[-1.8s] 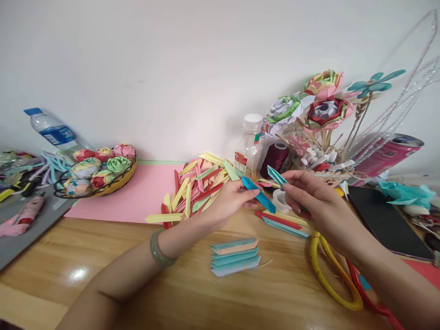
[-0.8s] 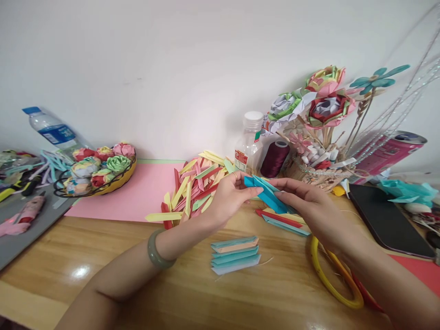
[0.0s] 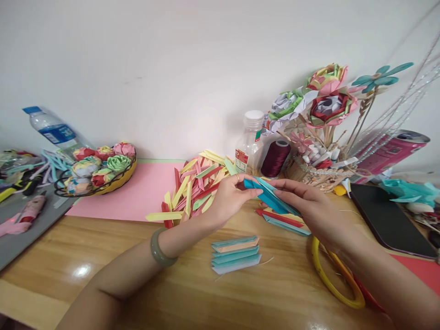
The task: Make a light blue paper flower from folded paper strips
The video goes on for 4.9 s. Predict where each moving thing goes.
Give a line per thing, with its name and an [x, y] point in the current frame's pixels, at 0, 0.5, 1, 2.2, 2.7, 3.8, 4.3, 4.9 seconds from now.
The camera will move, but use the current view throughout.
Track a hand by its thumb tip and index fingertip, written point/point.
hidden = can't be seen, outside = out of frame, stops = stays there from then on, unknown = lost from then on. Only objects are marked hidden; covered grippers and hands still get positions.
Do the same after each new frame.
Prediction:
bright blue folded paper strip: [267, 197] [262, 196] [262, 197] [268, 190] [266, 196] [268, 190] [280, 181] [269, 189]
light blue folded paper strip: [272, 190] [265, 191] hidden [264, 201] hidden [262, 189] [261, 185] [262, 186]
left hand: [267, 190]/[261, 185] [259, 185]/[259, 185] [260, 186]/[258, 185] [256, 184]/[255, 181] [257, 188]/[255, 181] [266, 185]/[263, 182] [259, 179]/[263, 176] [258, 177]/[268, 181]
right hand: [271, 188]/[262, 186] [264, 198]/[255, 185] [267, 193]/[254, 183] [271, 189]/[272, 194] [267, 194]/[272, 200] [269, 194]/[270, 195] [283, 185]/[282, 188] [276, 194]/[271, 193]

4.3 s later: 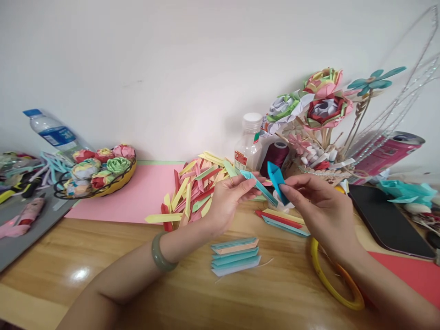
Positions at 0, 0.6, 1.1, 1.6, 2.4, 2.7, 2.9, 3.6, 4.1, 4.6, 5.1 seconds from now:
bright blue folded paper strip: [278, 182] [268, 191] [266, 191] [269, 190] [277, 176] [282, 176] [288, 175] [276, 177] [282, 179] [274, 177] [297, 174]
light blue folded paper strip: [260, 187] [260, 187] [270, 196] [272, 187] [275, 172] [279, 172] [285, 171] [274, 174] [279, 178] [270, 177] [271, 180]
light blue folded paper strip: [285, 227] [285, 227] [285, 227] [285, 227] [285, 227] [309, 216] [324, 209] [314, 200] [302, 188] [271, 170] [272, 174]
left hand: [258, 181]/[262, 178] [256, 179]/[266, 183] [258, 178]/[270, 186] [257, 180]/[260, 179] unknown
right hand: [281, 187]/[280, 189] [274, 195]/[269, 194] [275, 195]/[265, 183] [271, 196]/[264, 180] [296, 187]/[285, 180] [299, 187]/[288, 181] [313, 183]/[296, 181] [298, 187]/[289, 184] [292, 190]/[286, 184] [278, 196]/[270, 170] [296, 177]/[290, 176]

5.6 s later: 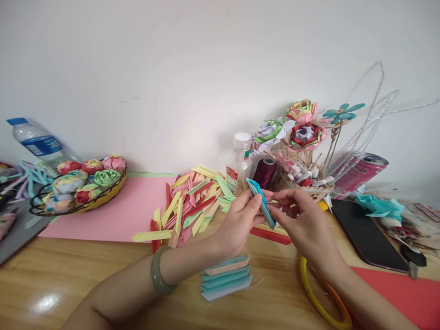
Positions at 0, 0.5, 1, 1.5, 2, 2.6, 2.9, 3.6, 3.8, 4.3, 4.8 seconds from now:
bright blue folded paper strip: [262, 201] [259, 213] [243, 226] [235, 230] [239, 236] [230, 240] [239, 254] hidden hidden hidden hidden
light blue folded paper strip: [260, 202] [259, 214] [243, 226] [235, 230] [239, 233] [230, 239] [239, 255] [246, 245] [249, 249] [244, 245] [235, 238]
teal and peach folded paper strips: [227, 266] [227, 266] [227, 266] [227, 266] [229, 265] [233, 267] [239, 264] [244, 255] [251, 257] [249, 256] [236, 239]
left hand: [263, 194]/[274, 196] [268, 200]/[269, 208] [257, 215]/[253, 224] [244, 222]/[246, 227] [221, 268]/[219, 266] [219, 267]/[223, 265] [220, 258]/[225, 260] [229, 243]/[230, 249] [236, 247]/[232, 253] [235, 244]/[241, 244] [233, 241]/[238, 231]
right hand: [268, 205]/[272, 201] [252, 251]/[260, 185] [237, 259]/[246, 199] [240, 240]/[232, 226] [250, 250]/[241, 243] [245, 251]/[237, 251] [242, 256]/[234, 258] [248, 245]/[243, 240] [247, 242]/[243, 239] [246, 240]/[242, 240] [250, 248]/[236, 235]

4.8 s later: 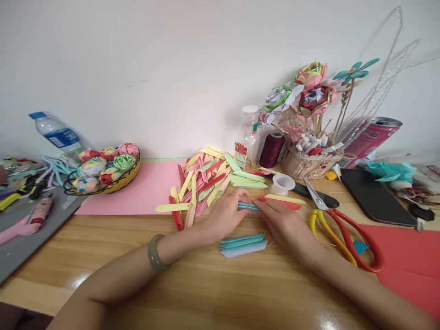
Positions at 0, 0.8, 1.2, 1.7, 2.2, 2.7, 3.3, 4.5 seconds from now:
bright blue folded paper strip: hidden hidden hidden [260, 180] [255, 179] [259, 185] [257, 186] [239, 173]
light blue folded paper strip: [249, 206] [253, 212] [252, 199] [263, 181] [256, 179] [260, 184] [258, 185] [239, 173]
teal and peach folded paper strips: [249, 207] hidden hidden hidden hidden [262, 179] [259, 182] hidden
teal and lavender folded paper strips: [243, 246] [243, 246] [243, 246] [243, 246] [243, 246] [243, 246] [243, 246] [237, 236]
left hand: [247, 209]/[251, 200] [240, 212]/[252, 203] [248, 200]/[250, 189] [275, 183]/[282, 193] [266, 176]/[269, 191] [265, 166]/[263, 187] [260, 166]/[264, 187] [243, 159]/[243, 169]
right hand: [264, 213]/[249, 204] [259, 215]/[251, 202] [262, 208]/[261, 216] [265, 196]/[260, 199] [259, 195]/[265, 212] [258, 210]/[262, 221] [258, 209]/[261, 228] [254, 228]/[246, 234]

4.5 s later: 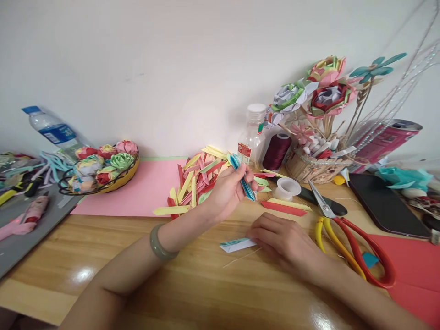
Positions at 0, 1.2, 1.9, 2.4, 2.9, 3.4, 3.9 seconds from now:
bright blue folded paper strip: [242, 178] [260, 201] hidden hidden hidden hidden hidden
light blue folded paper strip: [243, 178] [261, 201] [256, 193] [250, 216] [252, 214] stops
teal and lavender folded paper strips: [239, 244] [264, 200] [257, 191] [250, 216] [252, 214] stops
left hand: [247, 162]/[247, 173] [274, 188]/[274, 191] [264, 193]/[260, 181] [248, 223]/[251, 195] [247, 216]/[250, 206] [245, 218]/[250, 206] [249, 215]/[253, 212]
right hand: [256, 236]/[247, 241] [266, 205]/[266, 205] [281, 214]/[263, 199] [273, 224]/[257, 213] [272, 224]/[256, 212] [274, 224]/[257, 211] [270, 219]/[257, 212]

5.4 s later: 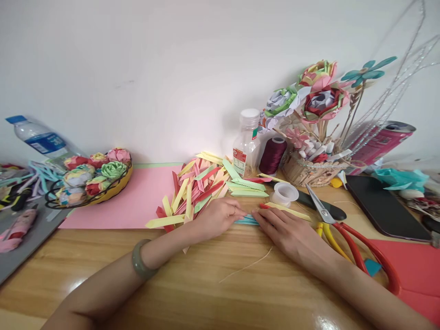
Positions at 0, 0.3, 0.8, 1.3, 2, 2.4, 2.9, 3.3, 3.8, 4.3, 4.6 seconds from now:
light blue folded paper strip: [247, 220] [252, 219] [252, 221] [253, 222] [256, 217] [264, 232] [289, 225] [282, 222] [282, 224] [278, 223] [278, 224]
teal and lavender folded paper strips: [247, 220] [252, 219] [252, 221] [253, 222] [256, 217] [264, 231] [291, 225] [285, 222] [285, 224] [281, 223] [280, 224]
left hand: [244, 215]/[251, 216] [244, 220]/[248, 216] [240, 226]/[248, 214] [245, 226]/[249, 218] [245, 220]/[253, 212] [258, 239]/[265, 219] [321, 213]/[315, 230] [306, 199]/[294, 211] [309, 208]/[304, 216] [305, 205]/[299, 213] [303, 209]/[303, 214]
right hand: [268, 226]/[254, 215] [268, 223]/[254, 216] [272, 226]/[256, 215] [272, 227]/[256, 213] [290, 227]/[267, 214] [291, 239]/[279, 232] [292, 235]/[278, 224] [285, 246]/[298, 189] [284, 245]/[292, 190] [280, 243]/[287, 194] [281, 242]/[283, 193]

